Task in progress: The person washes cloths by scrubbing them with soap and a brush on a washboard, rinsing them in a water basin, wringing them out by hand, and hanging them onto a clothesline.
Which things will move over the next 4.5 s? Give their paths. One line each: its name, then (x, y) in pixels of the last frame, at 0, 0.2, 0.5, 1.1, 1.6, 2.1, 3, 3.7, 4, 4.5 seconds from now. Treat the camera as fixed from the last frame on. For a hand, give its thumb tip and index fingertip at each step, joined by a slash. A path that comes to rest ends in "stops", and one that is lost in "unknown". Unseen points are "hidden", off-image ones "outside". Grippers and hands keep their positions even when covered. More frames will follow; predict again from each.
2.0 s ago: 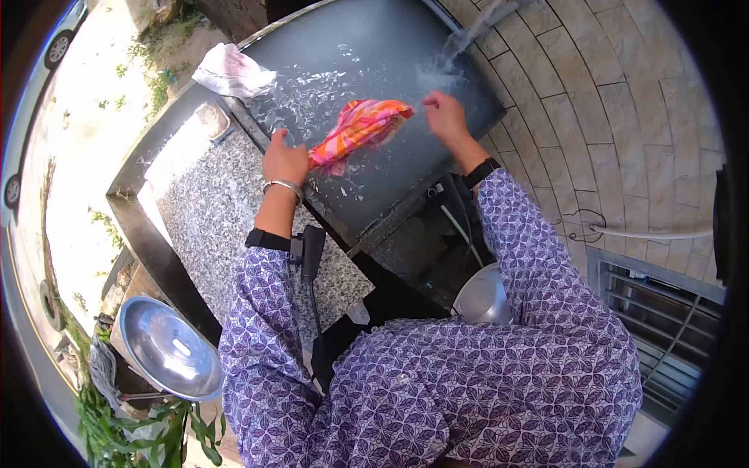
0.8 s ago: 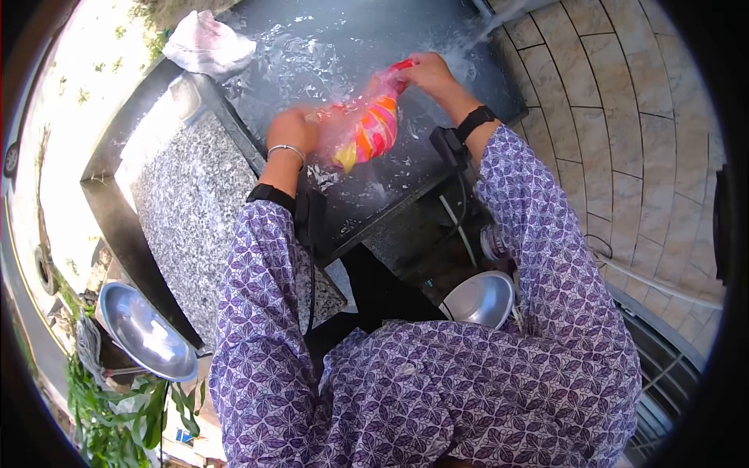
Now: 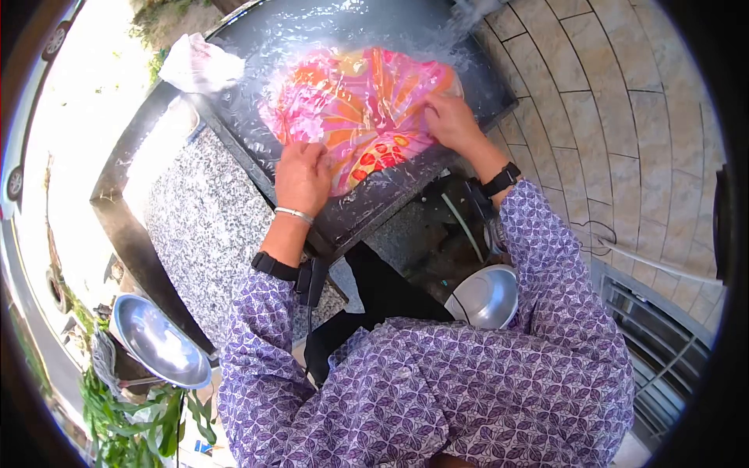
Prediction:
pink and orange patterned cloth: (358, 115) (362, 105) (358, 97) (361, 118) (360, 141) (351, 149) (349, 128) (379, 106) (365, 107) (377, 81)
left hand: (328, 171)/(331, 154) (328, 157)/(323, 130) (332, 123)/(316, 115) (354, 109)/(363, 107) (343, 114)/(352, 113) (341, 118)/(350, 113) (332, 124)/(336, 116) (326, 145)/(323, 145) (359, 133)/(353, 134) (276, 90)/(283, 83)
right hand: (423, 115)/(419, 108) (383, 128)/(378, 108) (368, 98)/(377, 96) (376, 86)/(386, 92) (357, 100)/(364, 105) (339, 111)/(349, 120) (357, 95)/(364, 113) (421, 86)/(428, 79) (362, 88)/(365, 79) (456, 48)/(452, 48)

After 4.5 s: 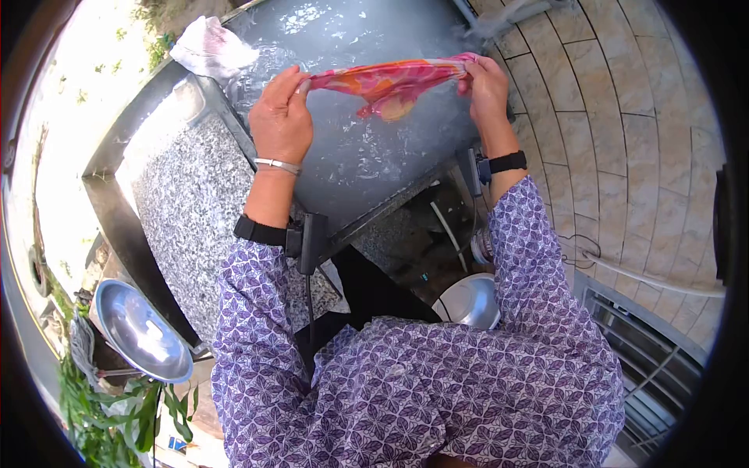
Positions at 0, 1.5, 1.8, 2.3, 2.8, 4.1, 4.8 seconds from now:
pink and orange patterned cloth: (392, 84) (354, 129) (338, 76) (339, 23) (316, 14) (366, 51) (339, 106)
left hand: (298, 80)/(304, 74) (354, 89)/(357, 80) (355, 2)/outside outside outside outside (352, 158)/(350, 149)
right hand: (466, 62)/(462, 61) (381, 147)/(374, 147) (415, 76)/(406, 58) (383, 44)/(374, 47) outside (561, 17)/(552, 6) (397, 153)/(395, 144)

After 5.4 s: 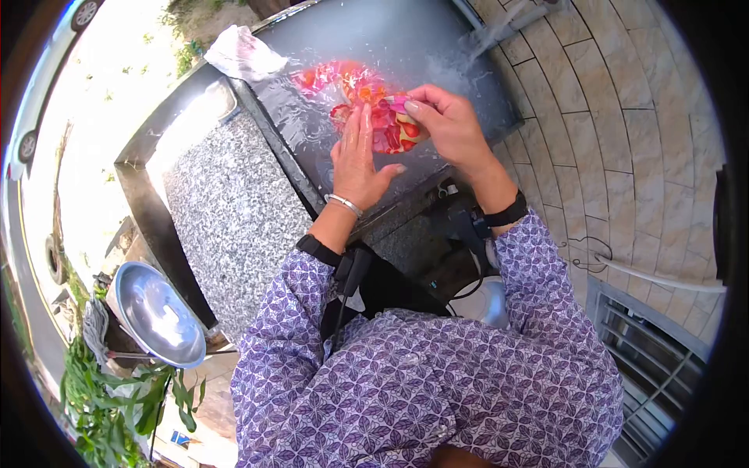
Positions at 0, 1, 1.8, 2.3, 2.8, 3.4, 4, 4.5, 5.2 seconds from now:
pink and orange patterned cloth: (374, 112) (382, 171) (298, 204) (266, 168) (237, 264) (215, 339) hidden hidden outside
left hand: (401, 168)/(368, 105) (403, 185)/(400, 165) (292, 160)/(292, 145) (263, 162)/(257, 159) (195, 215)/(202, 194) (168, 327)/(177, 323) (235, 428)/(234, 422) (265, 434)/(264, 429) outside
right hand: (408, 102)/(402, 105) (387, 144)/(365, 148) (306, 186)/(291, 198) (267, 216)/(274, 211) (243, 260)/(234, 278) (226, 357)/(227, 346) (262, 420)/(249, 411) (271, 434)/(263, 430) outside

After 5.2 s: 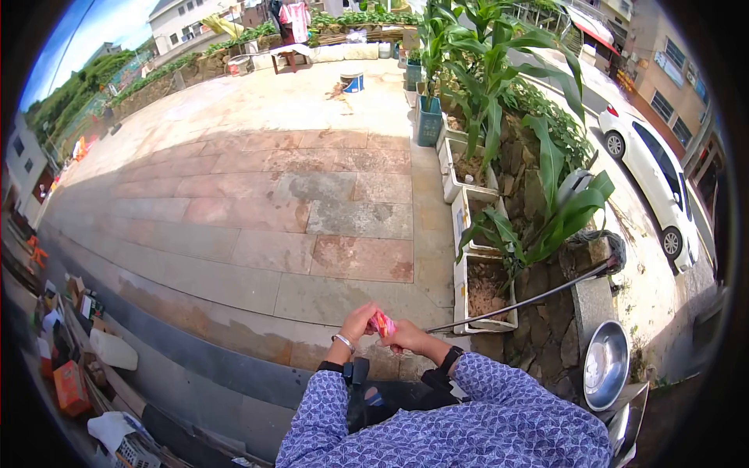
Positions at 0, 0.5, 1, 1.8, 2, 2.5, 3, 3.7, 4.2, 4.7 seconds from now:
pink and orange patterned cloth: (382, 324) (336, 196) (335, 119) (360, 45) (360, 38) (371, 31) (371, 24) (379, 21) outside (375, 18)
left hand: (375, 302)/(381, 312) (330, 180)/(333, 181) (328, 113)/(326, 117) (356, 45)/(356, 44) (348, 39)/(348, 38) (371, 27)/(372, 27) (371, 25)/(370, 25) (370, 25)/(369, 25) outside (370, 16)/(371, 17)
right hand: (379, 343)/(385, 337) (327, 200)/(331, 200) (331, 118)/(335, 117) (364, 44)/(361, 45) (373, 32)/(371, 33) (376, 31)/(377, 29) (371, 25)/(371, 24) (384, 17)/(384, 17) outside (386, 15)/(386, 15)

